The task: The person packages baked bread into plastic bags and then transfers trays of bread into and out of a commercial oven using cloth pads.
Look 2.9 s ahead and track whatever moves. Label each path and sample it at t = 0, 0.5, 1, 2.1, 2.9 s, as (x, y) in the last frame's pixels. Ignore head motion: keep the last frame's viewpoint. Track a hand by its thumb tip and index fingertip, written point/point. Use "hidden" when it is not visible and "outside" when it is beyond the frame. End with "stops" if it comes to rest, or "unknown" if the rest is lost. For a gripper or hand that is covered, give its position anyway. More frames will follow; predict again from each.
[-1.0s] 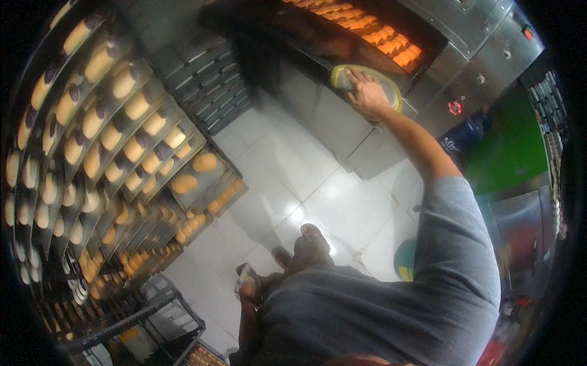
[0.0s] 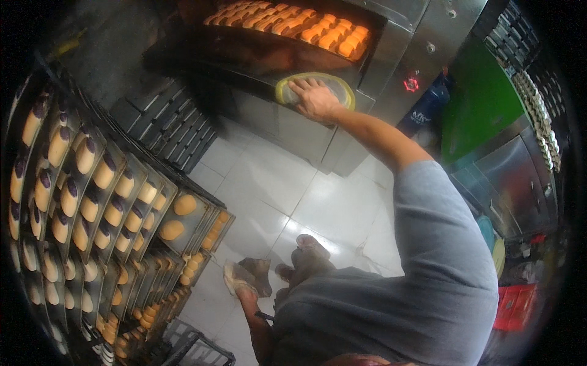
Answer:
yellow-rimmed grey oven pad: (316, 92) (318, 93) (309, 96) (451, 5) (323, 95)
brownish cloth pad: (249, 276) (241, 255) (211, 123) (275, 84) (252, 38)
left hand: (230, 276)/(236, 268) (223, 251)/(233, 239) (229, 126)/(224, 122) (283, 87)/(271, 82) (246, 28)/(255, 29)
right hand: (299, 105)/(292, 83) (303, 104)/(295, 82) (297, 108)/(298, 81) (453, 10)/(457, 5) (308, 101)/(316, 92)

